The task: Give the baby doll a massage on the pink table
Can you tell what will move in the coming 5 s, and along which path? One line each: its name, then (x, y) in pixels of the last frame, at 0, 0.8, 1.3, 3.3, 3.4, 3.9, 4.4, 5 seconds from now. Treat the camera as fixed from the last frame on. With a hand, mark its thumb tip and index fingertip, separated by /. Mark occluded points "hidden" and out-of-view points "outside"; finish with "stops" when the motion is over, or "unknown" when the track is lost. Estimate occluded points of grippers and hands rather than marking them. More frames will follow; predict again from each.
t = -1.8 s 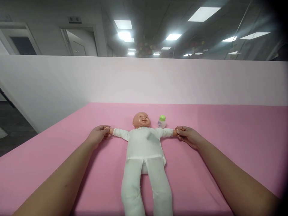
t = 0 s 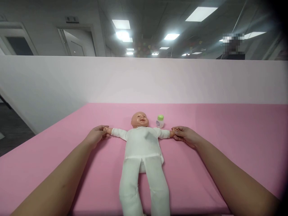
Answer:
left hand: (110, 130)/(109, 127) (107, 130)/(107, 127) (111, 129)/(111, 128) (121, 129)/(119, 125) (126, 132)/(125, 127) (128, 143)/(138, 138) (112, 130)/(106, 125) (124, 131)/(124, 125)
right hand: (174, 132)/(173, 130) (175, 127)/(175, 130) (174, 129)/(172, 127) (168, 125)/(176, 114) (162, 131)/(162, 120) (155, 147)/(146, 145) (174, 125)/(181, 120) (157, 136)/(155, 128)

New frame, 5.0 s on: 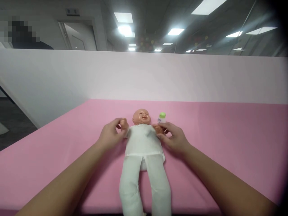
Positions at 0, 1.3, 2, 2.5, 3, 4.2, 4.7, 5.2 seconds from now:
left hand: (125, 128)/(125, 122) (114, 127)/(111, 125) (134, 137)/(141, 134) (121, 124)/(118, 117) (114, 125)/(110, 122) (126, 124)/(124, 121) (114, 125)/(110, 123) (134, 133)/(136, 127)
right hand: (159, 134)/(157, 125) (174, 124)/(178, 122) (154, 145)/(149, 142) (174, 119)/(178, 114) (174, 124)/(180, 118) (168, 119)/(173, 113) (173, 126)/(179, 122) (158, 136)/(155, 128)

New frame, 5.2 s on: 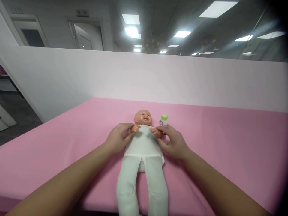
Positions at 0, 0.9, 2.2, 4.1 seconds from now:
left hand: (134, 133)/(137, 127) (116, 123)/(114, 122) (132, 130)/(131, 128) unknown
right hand: (159, 138)/(156, 130) (177, 122)/(178, 121) (160, 135)/(158, 127) (163, 130)/(166, 120)

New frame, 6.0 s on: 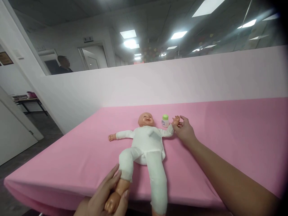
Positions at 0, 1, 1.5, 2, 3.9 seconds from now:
right hand: (173, 125)/(179, 118) (160, 134)/(157, 127) (177, 128)/(179, 125) (174, 123)/(179, 115) (173, 122)/(179, 117)

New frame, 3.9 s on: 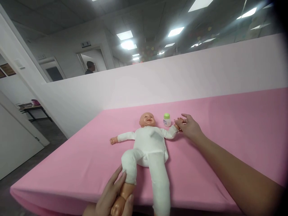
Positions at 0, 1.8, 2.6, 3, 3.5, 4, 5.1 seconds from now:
right hand: (175, 121)/(181, 115) (177, 124)/(185, 115) (160, 136)/(151, 132) (164, 131)/(162, 125) (177, 123)/(183, 120) (175, 122)/(182, 114) (163, 133)/(158, 123)

